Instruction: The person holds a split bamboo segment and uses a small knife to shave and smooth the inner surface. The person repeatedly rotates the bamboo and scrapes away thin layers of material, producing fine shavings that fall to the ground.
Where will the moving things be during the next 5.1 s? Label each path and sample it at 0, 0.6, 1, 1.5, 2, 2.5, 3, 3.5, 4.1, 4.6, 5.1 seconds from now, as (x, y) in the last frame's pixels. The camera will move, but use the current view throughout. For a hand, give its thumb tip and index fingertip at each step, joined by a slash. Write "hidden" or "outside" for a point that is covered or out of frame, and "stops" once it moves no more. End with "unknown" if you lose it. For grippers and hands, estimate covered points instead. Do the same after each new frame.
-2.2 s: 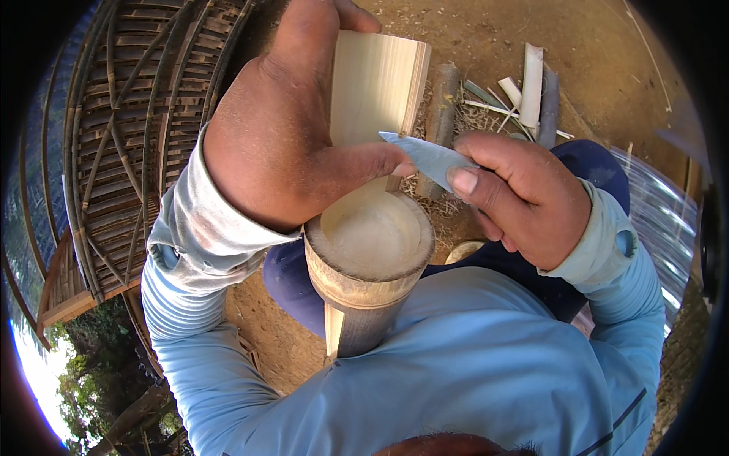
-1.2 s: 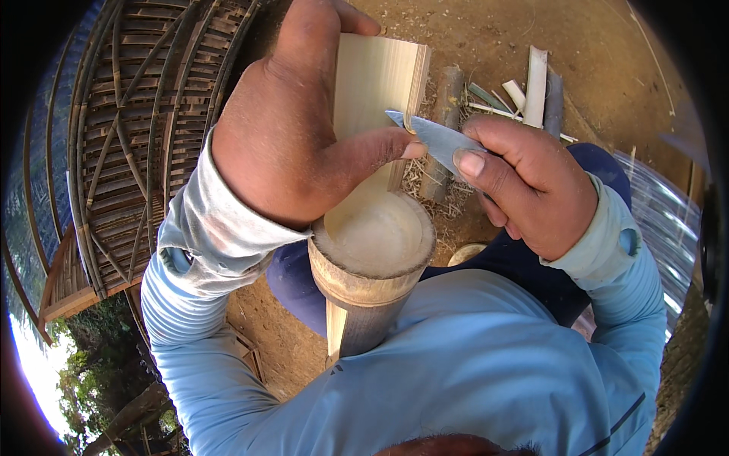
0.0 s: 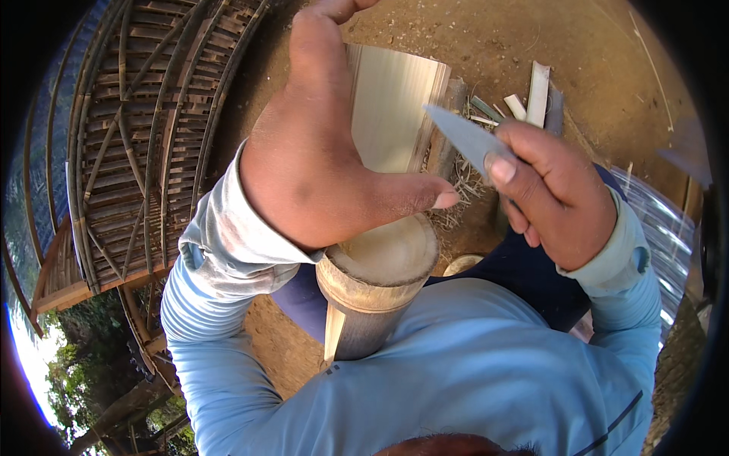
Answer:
split bamboo segment: (379, 231) (378, 215) (381, 214) (390, 222) (387, 223) (383, 224) (382, 220) (380, 221) (378, 232) (373, 229) (374, 228)
small knife with black handle: (481, 148) (467, 215) (455, 204) (444, 203) (435, 199) (434, 205) (426, 196) (424, 178) (530, 22) (415, 195) (416, 185)
left hand: (422, 166)/(377, 16) (296, 305)/(418, 215) (342, 309)/(402, 201) (367, 316)/(406, 197) unknown
right hand: (492, 159)/(494, 183) (464, 247)/(464, 201) (461, 221)/(450, 160) (473, 209)/(419, 179) (458, 210)/(407, 181) (459, 209)/(404, 184) (455, 203)/(401, 179) (448, 185)/(397, 162) (512, 81)/(511, 19) (443, 208)/(402, 171) (456, 188)/(412, 152)

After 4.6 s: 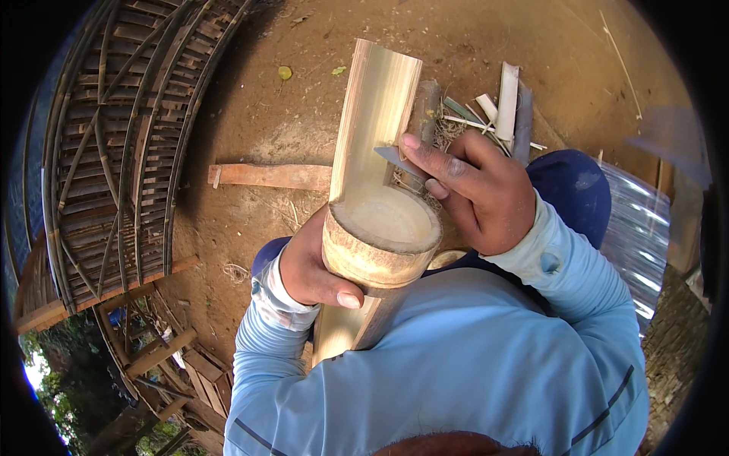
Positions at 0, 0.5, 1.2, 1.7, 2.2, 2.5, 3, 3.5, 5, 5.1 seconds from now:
small knife with black handle: (417, 171) (416, 162) (466, 49) (424, 128) (433, 96) (478, 33) (411, 177) (451, 113) (428, 63) (429, 63)
left hand: (357, 311)/(389, 195) (362, 308)/(389, 195) (351, 311)/(390, 208) (357, 308)/(384, 202) (357, 306)/(382, 200) (353, 306)/(386, 198) (337, 294)/(377, 198) (335, 296)/(379, 197) (341, 311)/(384, 202) unknown
right hand: (441, 185)/(408, 144) (452, 166)/(414, 128) (484, 72)/(460, 35) (443, 146)/(418, 101) (458, 86)/(438, 48) (492, 46)/(475, 17) (439, 186)/(403, 146) (465, 137)/(439, 102) (432, 70)/(449, 77) (431, 77)/(450, 83)

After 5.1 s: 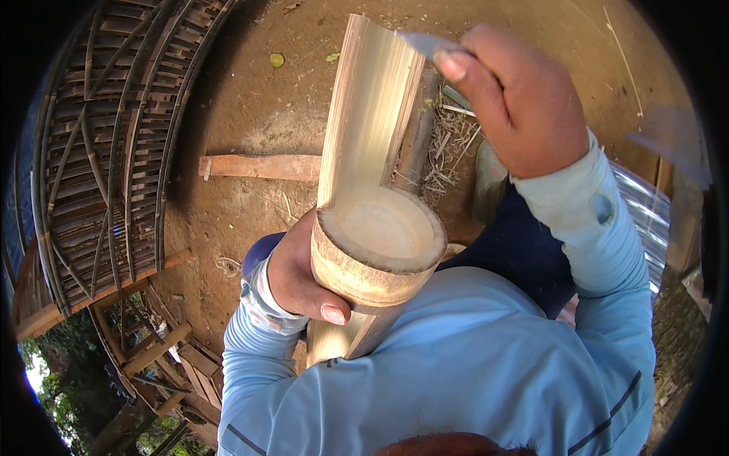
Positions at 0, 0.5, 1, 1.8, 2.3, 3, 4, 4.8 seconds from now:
small knife with black handle: (440, 48) (448, 42) (445, 42) (440, 47) (429, 88) (431, 78) (417, 137) (414, 151)
right hand: (443, 64)/(462, 72) (450, 54)/(468, 60) (447, 58)/(470, 69) (441, 68)/(464, 79) (435, 94)/(458, 98) (430, 108)/(451, 107) (426, 135)/(455, 135) (422, 156)/(444, 150)

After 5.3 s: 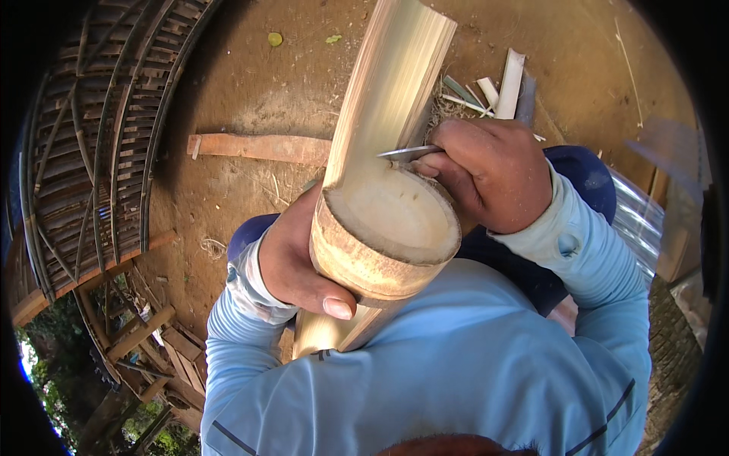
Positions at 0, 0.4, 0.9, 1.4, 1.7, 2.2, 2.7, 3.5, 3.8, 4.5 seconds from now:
small knife with black handle: (423, 150) (428, 126) (434, 122) (474, 43) (463, 34) (406, 153) (448, 145) (454, 145) (498, 134) (420, 146)
left hand: (337, 342)/(397, 182) (337, 347)/(398, 179) (327, 339)/(390, 186) (327, 316)/(391, 190) (326, 314)/(390, 193) (329, 313)/(391, 186) (321, 311)/(391, 191) (318, 348)/(384, 187) (325, 333)/(388, 186) (332, 319)/(385, 183)
right hand: (426, 159)/(450, 152) (423, 165)/(454, 152) (441, 130)/(462, 128) (479, 60)/(485, 70) (469, 51)/(482, 60) (416, 166)/(438, 160) (459, 167)/(438, 142) (466, 167)/(435, 131) (451, 168)/(446, 138) (406, 168)/(418, 153)

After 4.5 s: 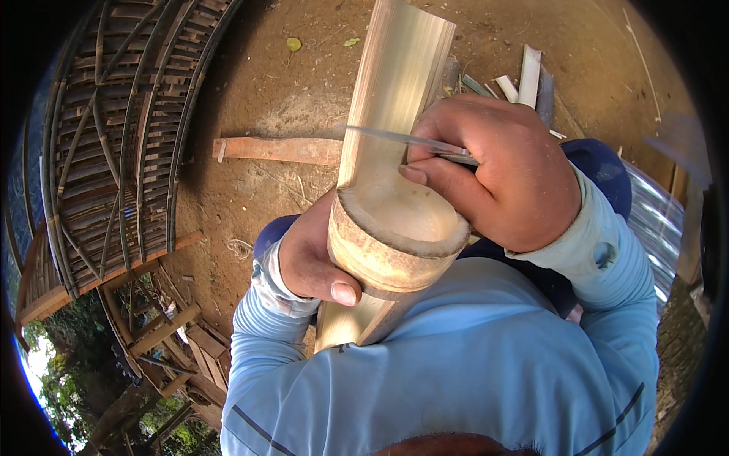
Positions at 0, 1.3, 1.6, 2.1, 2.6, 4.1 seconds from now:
small knife with black handle: (433, 146) (422, 174) (421, 171) (416, 172) (492, 114) (489, 93)
left hand: (350, 311)/(403, 182) (352, 321)/(408, 185) (355, 315)/(411, 184) (358, 314)/(411, 190) (351, 310)/(405, 186) (259, 288)/(404, 190)
right hand: (421, 167)/(431, 152) (435, 179)/(444, 173) (437, 179)/(445, 173) (431, 182)/(440, 175) (427, 183)/(447, 152) (499, 106)/(499, 114)

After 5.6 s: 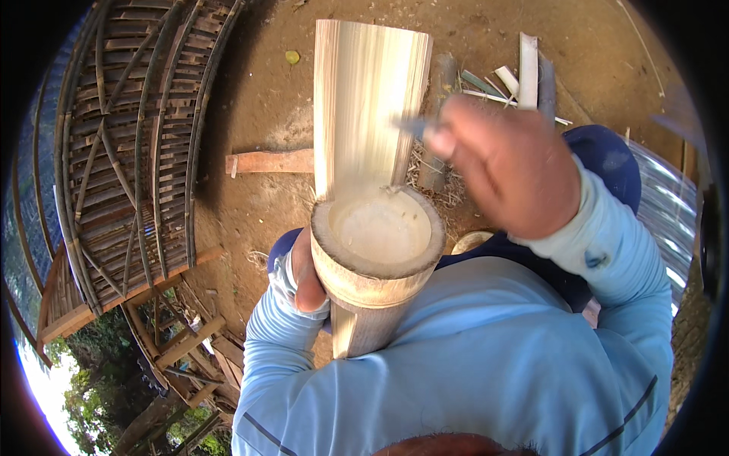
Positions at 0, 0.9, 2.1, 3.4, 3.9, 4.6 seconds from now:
small knife with black handle: (425, 128) (432, 65) (416, 156) (439, 76) (446, 96) (444, 80)
left hand: (281, 304)/(389, 200) (276, 310)/(392, 205) (278, 309)/(389, 203) (258, 295)/(414, 207) (264, 292)/(417, 212) (262, 299)/(410, 206)
right hand: (446, 139)/(457, 139) (442, 80)/(463, 84) (436, 172)/(456, 165) (446, 86)/(463, 91) (456, 109)/(478, 111) (451, 93)/(477, 98)

